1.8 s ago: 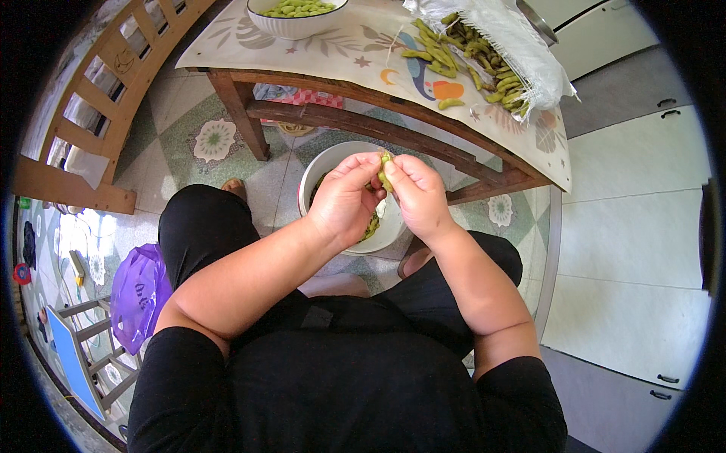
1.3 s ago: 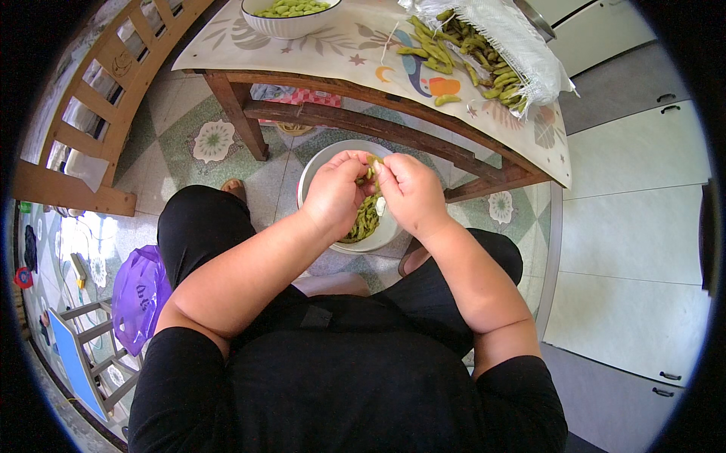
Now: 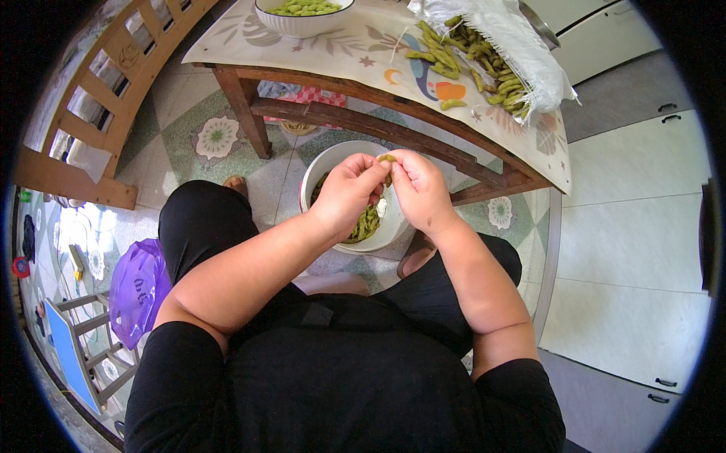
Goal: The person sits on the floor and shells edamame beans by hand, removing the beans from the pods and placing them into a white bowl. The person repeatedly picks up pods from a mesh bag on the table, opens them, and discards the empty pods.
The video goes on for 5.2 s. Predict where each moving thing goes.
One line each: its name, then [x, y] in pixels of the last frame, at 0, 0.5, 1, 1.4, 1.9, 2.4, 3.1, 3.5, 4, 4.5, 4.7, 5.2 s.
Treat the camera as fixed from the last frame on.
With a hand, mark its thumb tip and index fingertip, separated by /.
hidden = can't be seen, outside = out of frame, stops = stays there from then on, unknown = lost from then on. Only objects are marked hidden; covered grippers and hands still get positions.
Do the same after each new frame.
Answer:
green edamame pod: hidden hidden hidden hidden hidden hidden hidden [407, 199] [385, 155] [385, 191] [390, 184] [409, 153]
left hand: [385, 165]/[382, 170] [384, 169]/[381, 171] [380, 169]/[381, 170] [380, 158]/[383, 164] [381, 164]/[386, 168] [382, 169]/[388, 172] [377, 164]/[384, 172] [403, 209]/[412, 190] [387, 152]/[385, 155] [368, 189]/[370, 186] [380, 183]/[380, 179] [385, 176]/[381, 172]
right hand: [390, 166]/[383, 160] [390, 169]/[382, 160] [389, 170]/[380, 161] [394, 164]/[388, 154] [396, 163]/[388, 153] [391, 171]/[384, 157] [399, 159]/[388, 159] [406, 164]/[395, 156] [389, 175]/[386, 177] [396, 196]/[401, 196] [398, 190]/[397, 188] [414, 148]/[400, 155]

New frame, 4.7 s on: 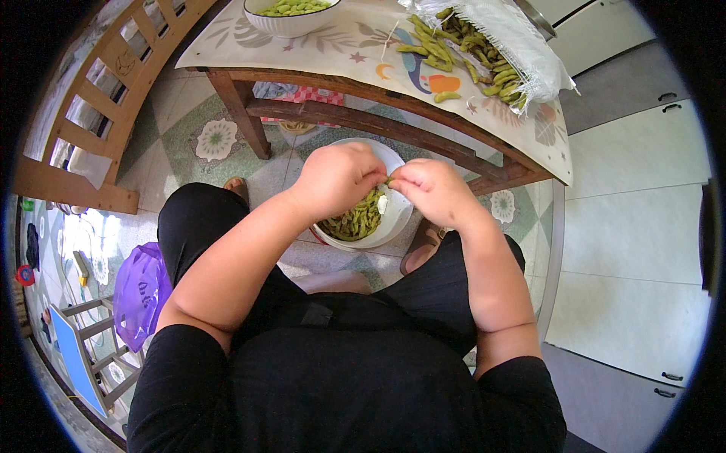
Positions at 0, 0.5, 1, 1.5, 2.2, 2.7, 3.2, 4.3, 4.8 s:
green edamame pod: [388, 180] [406, 148] [389, 170] [383, 170] [390, 162] [394, 150] [386, 153] [386, 160] [385, 160]
left hand: [377, 179]/[378, 175] [382, 172]/[378, 168] [384, 156]/[388, 149] [384, 158]/[389, 159] [386, 158]/[394, 149] [347, 134]/[353, 147] [383, 154]/[379, 163] [378, 155]/[387, 165] [377, 160]/[385, 168]
right hand: [396, 185]/[395, 184] [411, 143]/[397, 151] [398, 157]/[387, 171] [389, 169]/[379, 180] [398, 154]/[387, 173] [395, 155]/[382, 163] [392, 160]/[382, 159] [390, 158]/[374, 139] [394, 159]/[379, 136]

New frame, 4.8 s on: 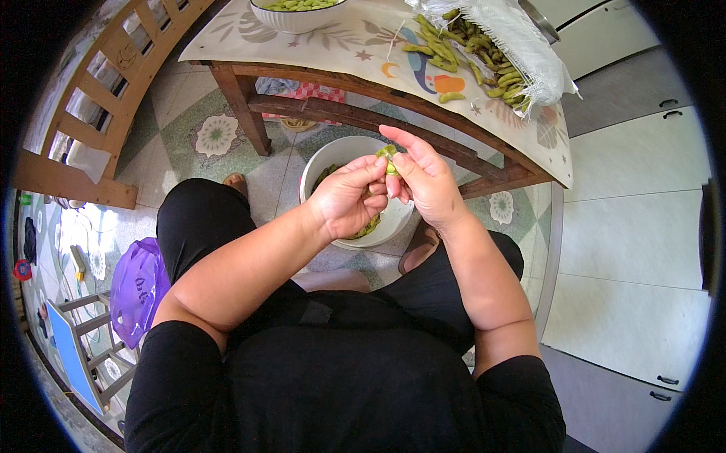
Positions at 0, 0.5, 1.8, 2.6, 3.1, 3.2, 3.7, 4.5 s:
handful of shelled green beans: hidden hidden [360, 170] [371, 160] [379, 154] [375, 150] [297, 37] hidden
left hand: [380, 158]/[388, 166] [377, 155]/[380, 163] [369, 151]/[382, 152] [374, 150]/[390, 150] [370, 146]/[387, 145] [366, 142]/[384, 142] [294, 14]/[304, 14] [438, 79]/[433, 68]
right hand: [397, 158]/[382, 134] [388, 160]/[385, 125] [398, 156]/[396, 134] [381, 160]/[381, 168] [389, 157]/[386, 165] [390, 155]/[387, 163] [387, 164]/[386, 155] [402, 165]/[406, 156]

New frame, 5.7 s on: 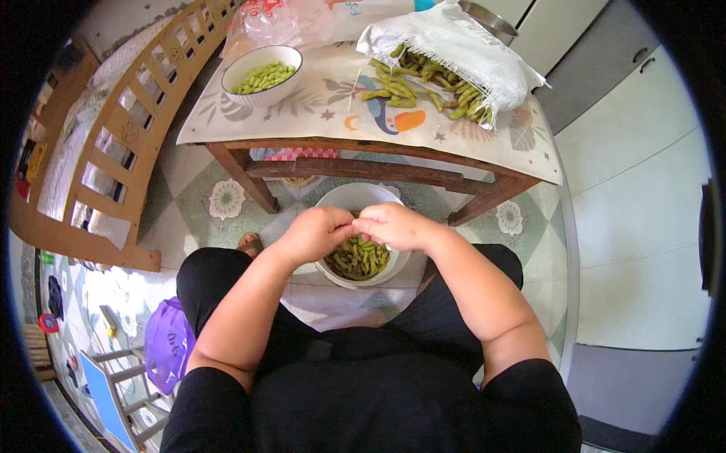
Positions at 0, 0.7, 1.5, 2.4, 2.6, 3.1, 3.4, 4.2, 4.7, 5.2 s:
green edamame pod: hidden [372, 231] [365, 209] hidden hidden hidden hidden hidden hidden hidden
green edamame pod: [375, 94] [375, 94] [375, 94] [375, 94] [375, 94] [375, 94] [375, 94] [374, 95] [378, 134] [367, 204]
handful of shelled green beans: hidden hidden hidden hidden [352, 201] [361, 208] [357, 218] hidden hidden hidden
left hand: [356, 231]/[350, 230] [367, 241]/[359, 235] [371, 218]/[370, 205] [340, 186]/[347, 194] [345, 190]/[352, 203] [351, 195]/[362, 210] [348, 198]/[360, 205] [382, 220]/[372, 230] [367, 193]/[365, 174] [369, 208]/[376, 203]
right hand: [358, 222]/[361, 232] [376, 214]/[389, 243] [374, 205]/[380, 222] [376, 205]/[377, 205] [373, 210]/[374, 205] [369, 213]/[366, 205] [369, 217]/[369, 213] [386, 92]/[383, 88] [387, 135]/[382, 136] [377, 215]/[373, 216]

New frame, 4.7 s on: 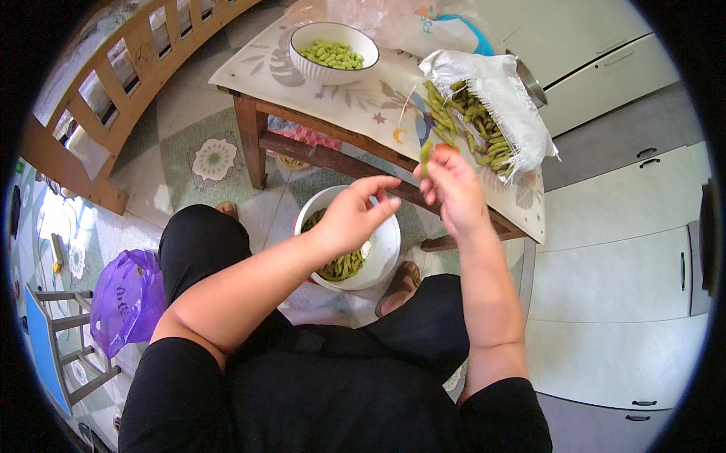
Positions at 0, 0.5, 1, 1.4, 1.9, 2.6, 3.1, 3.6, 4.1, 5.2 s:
green edamame pod: [425, 156] [397, 217] [397, 218] [393, 213] [391, 218] [390, 205] [391, 202] [387, 207] [396, 204] [390, 208]
left hand: [395, 206]/[395, 186] [398, 221]/[403, 218] [393, 216]/[397, 217] [383, 199]/[390, 209] [379, 202]/[385, 211] [383, 208]/[388, 205] [388, 209]/[387, 212] [382, 209]/[382, 216] [388, 211]/[389, 217] [383, 209]/[387, 212]
right hand: [433, 160]/[426, 159] [400, 230]/[394, 229] [398, 227]/[391, 234] [398, 217]/[394, 227] [397, 214]/[391, 222] [395, 210]/[390, 215] [390, 220]/[385, 225] [389, 224]/[381, 233] [391, 222]/[393, 230] [392, 215]/[389, 225]

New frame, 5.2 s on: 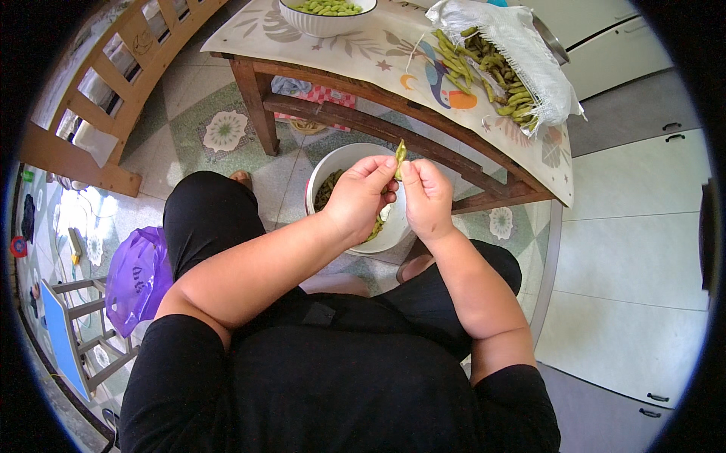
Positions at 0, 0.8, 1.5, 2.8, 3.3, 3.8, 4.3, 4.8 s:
green edamame pod: hidden hidden hidden [414, 187] [411, 197] [406, 189] [409, 180] [395, 171]
handful of shelled green beans: hidden hidden [360, 164] [384, 166] hidden hidden hidden [376, 184]
left hand: [393, 161]/[398, 165] [407, 177]/[412, 165] [363, 143]/[370, 147] [407, 168]/[413, 164] [408, 176]/[407, 177] [398, 166]/[397, 171] [395, 161]/[394, 166] [387, 160]/[390, 167]
right hand: [403, 167]/[400, 179] [418, 164]/[409, 182] [420, 160]/[427, 175] [423, 178]/[410, 184] [416, 184]/[400, 196] [412, 176]/[400, 190] [415, 169]/[407, 185] [393, 176]/[389, 181]

